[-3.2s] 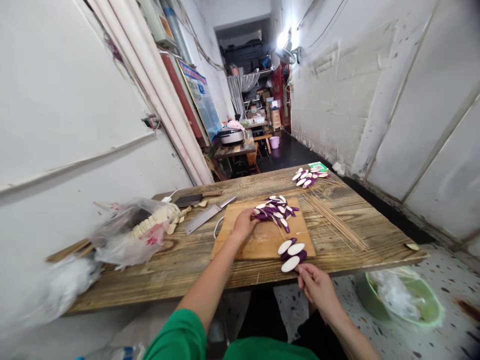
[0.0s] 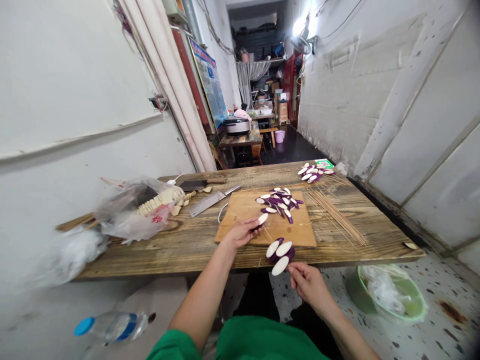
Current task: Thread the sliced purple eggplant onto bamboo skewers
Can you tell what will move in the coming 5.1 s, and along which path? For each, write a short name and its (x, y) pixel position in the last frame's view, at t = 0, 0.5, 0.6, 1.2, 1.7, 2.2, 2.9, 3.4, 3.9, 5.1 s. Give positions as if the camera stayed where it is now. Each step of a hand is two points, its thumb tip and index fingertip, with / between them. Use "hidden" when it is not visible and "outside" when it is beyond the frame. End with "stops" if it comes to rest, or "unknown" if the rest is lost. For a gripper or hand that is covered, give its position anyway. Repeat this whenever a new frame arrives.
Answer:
bamboo skewer with eggplant slices: (281, 255) (282, 255) (282, 255) (284, 255) (284, 252) (283, 245) (288, 227) (314, 172) stops
purple eggplant slice: (261, 220) (264, 222) (265, 222) (268, 225) (274, 229) (275, 225) (275, 215) (303, 167) hidden hidden
left hand: (260, 223)/(261, 219) (263, 225)/(264, 224) (264, 225)/(264, 224) (268, 229)/(269, 226) (273, 231)/(272, 230) (274, 227)/(276, 225) (257, 218)/(256, 214) (252, 224)/(251, 221) (252, 226)/(252, 224) (270, 216)/(268, 212)
right hand: (288, 266)/(286, 274) (289, 267)/(287, 274) (290, 267)/(288, 275) (290, 267)/(290, 277) (290, 263)/(289, 273) (289, 258)/(286, 261) (311, 258)/(304, 255) (329, 184)/(325, 189) (327, 187)/(330, 186) (311, 254)/(304, 243)

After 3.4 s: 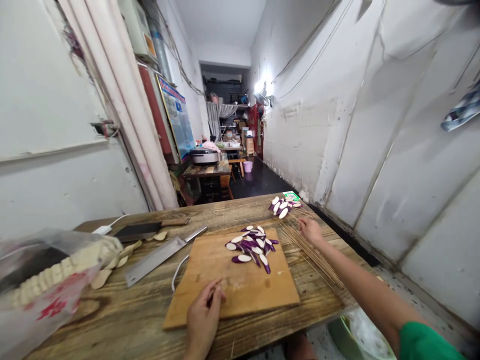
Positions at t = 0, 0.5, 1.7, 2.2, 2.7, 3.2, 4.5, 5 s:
bamboo skewer: hidden hidden (285, 296) (256, 313) (256, 313) (256, 315) (289, 289) (264, 298)
purple eggplant slice: (241, 259) (241, 259) (243, 268) (234, 271) (236, 273) (240, 275) (296, 304) (278, 322)
purple eggplant slice: hidden hidden hidden hidden hidden hidden (251, 249) (240, 272)
left hand: (221, 286)/(221, 279) (221, 289)/(221, 282) (245, 269)/(242, 263) (230, 273)/(232, 269) (234, 276)/(234, 271) (238, 279)/(237, 273) (257, 259)/(263, 257) (242, 275)/(241, 268)
right hand: (300, 220)/(297, 224) (298, 222)/(300, 221) (296, 317)/(286, 300) (278, 350)/(264, 330) (279, 350)/(265, 331) (276, 352)/(261, 331) (301, 319)/(294, 320) (286, 336)/(280, 341)

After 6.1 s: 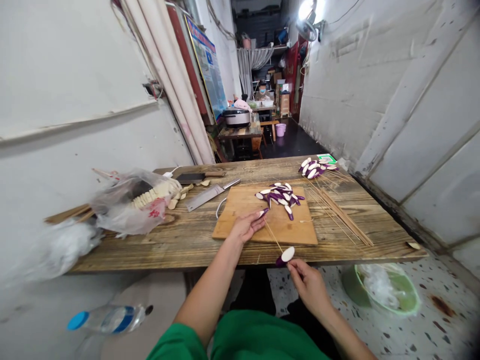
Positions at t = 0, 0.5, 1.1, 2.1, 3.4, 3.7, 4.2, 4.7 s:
bamboo skewer: (277, 242) (276, 242) (280, 243) (292, 230) (278, 241) stops
purple eggplant slice: (286, 256) (285, 256) (290, 257) (298, 238) (289, 257) stops
purple eggplant slice: (263, 214) (263, 214) (267, 216) (289, 235) (282, 253) stops
purple eggplant slice: (289, 211) (289, 211) (289, 211) (289, 211) (267, 214) stops
left hand: (260, 214)/(262, 211) (261, 214)/(262, 212) (265, 217)/(265, 216) (283, 226)/(284, 225) (263, 215)/(263, 213) (264, 215)/(264, 213) stops
right hand: (291, 266)/(286, 269) (290, 267)/(287, 270) (295, 267)/(290, 270) (301, 248)/(296, 247) (294, 267)/(289, 272) stops

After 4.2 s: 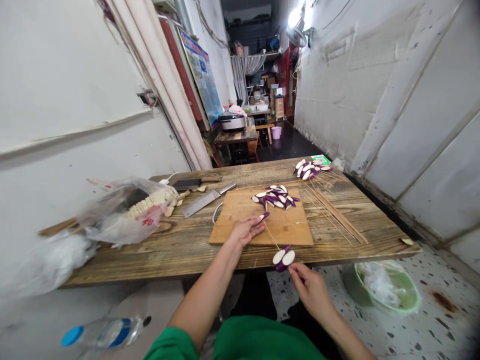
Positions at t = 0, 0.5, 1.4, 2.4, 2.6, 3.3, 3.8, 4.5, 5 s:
bamboo skewer: (275, 244) (276, 243) (288, 247) (282, 244) (282, 245) (282, 245) (282, 245) (293, 234) (295, 234)
purple eggplant slice: (287, 259) (288, 259) (304, 263) (296, 261) (296, 260) (295, 261) (292, 259) (298, 242) (300, 245)
purple eggplant slice: (280, 256) (280, 255) (296, 260) (287, 258) (287, 258) (287, 258) (285, 256) (292, 238) (294, 240)
purple eggplant slice: (263, 217) (265, 218) (261, 220) (268, 217) (268, 218) (269, 218) (270, 219) (291, 228) (293, 229)
left hand: (260, 219)/(260, 217) (262, 219)/(261, 218) (258, 218)/(257, 214) (264, 220)/(263, 218) (265, 220)/(264, 218) (265, 222)/(265, 220) (266, 223)/(267, 220) (265, 216)/(262, 213) (266, 206)/(264, 202)
right hand: (291, 269)/(285, 272) (291, 269)/(287, 274) (310, 273)/(304, 278) (300, 272)/(296, 276) (300, 272)/(295, 275) (299, 273)/(294, 275) (297, 270)/(291, 273) (300, 252)/(295, 252) (302, 254)/(297, 256)

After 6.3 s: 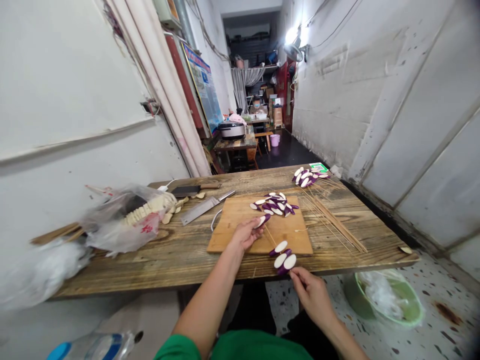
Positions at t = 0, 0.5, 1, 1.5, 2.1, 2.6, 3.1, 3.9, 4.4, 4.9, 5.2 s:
bamboo skewer: (277, 248) (277, 248) (276, 247) (277, 248) (275, 232) stops
purple eggplant slice: (289, 263) (289, 264) (288, 263) (286, 260) (281, 239) (276, 240) (279, 238) (278, 239) (274, 242) (276, 244) (278, 242)
purple eggplant slice: (281, 260) (281, 260) (280, 260) (279, 257) (275, 234) (270, 236) (274, 233) (272, 235) (268, 238) (269, 240) (272, 238)
purple eggplant slice: (279, 248) (279, 248) (278, 248) (278, 245) (276, 226) (271, 226) (273, 220) (272, 220) (267, 223) (266, 227) (271, 225)
left hand: (260, 220)/(262, 219) (261, 221)/(261, 219) (260, 221)/(260, 220) (264, 225)/(264, 225) (272, 226)/(273, 221) (274, 228)/(273, 224) (276, 226)/(277, 226) (275, 223)/(275, 224) (268, 218)/(266, 218) (265, 214)/(264, 215) (272, 223)/(271, 223)
right hand: (293, 275)/(288, 277) (293, 274)/(288, 278) (293, 273)/(287, 277) (289, 268)/(286, 277) (284, 248)/(279, 250) (279, 249)/(273, 252) (281, 246)/(275, 247) (281, 248)/(275, 250) (278, 251)/(273, 255) (280, 254)/(273, 257) (282, 251)/(275, 254)

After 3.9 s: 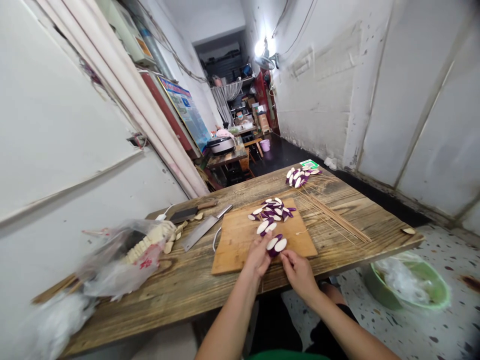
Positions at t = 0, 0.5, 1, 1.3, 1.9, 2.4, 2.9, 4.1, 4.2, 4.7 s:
bamboo skewer: (274, 239) (271, 243) (271, 244) (273, 241) (272, 240) (273, 233) (270, 231) (268, 236) (269, 232) (299, 180)
purple eggplant slice: (279, 246) (276, 250) (278, 251) (280, 249) (279, 250) (279, 242) (272, 235) (269, 236) (269, 232) (296, 180)
purple eggplant slice: (273, 243) (269, 247) (271, 250) (273, 246) (272, 247) (273, 238) (267, 231) (263, 234) (263, 229) hidden
purple eggplant slice: (270, 228) (266, 232) (266, 236) (270, 233) (266, 225) (267, 220) (267, 222) (262, 226) (261, 223) hidden
purple eggplant slice: (264, 226) (259, 230) (257, 228) (260, 223) (259, 223) (263, 216) (262, 219) (256, 225) (255, 222) (284, 174)
left hand: (273, 231)/(274, 231) (266, 227)/(264, 227) (263, 223)/(262, 224) (271, 231)/(271, 231) (267, 227)/(269, 230) (282, 244)/(281, 242) (275, 234)/(274, 235) (265, 233)/(264, 231) (265, 233)/(264, 229) (259, 248)/(261, 258)
right hand: (283, 255)/(278, 259) (281, 259)/(277, 264) (284, 262)/(279, 266) (285, 258)/(280, 262) (283, 259)/(278, 261) (282, 252)/(278, 255) (280, 256)/(277, 261) (286, 264)/(284, 268) (288, 259)/(286, 264) (307, 187)/(307, 192)

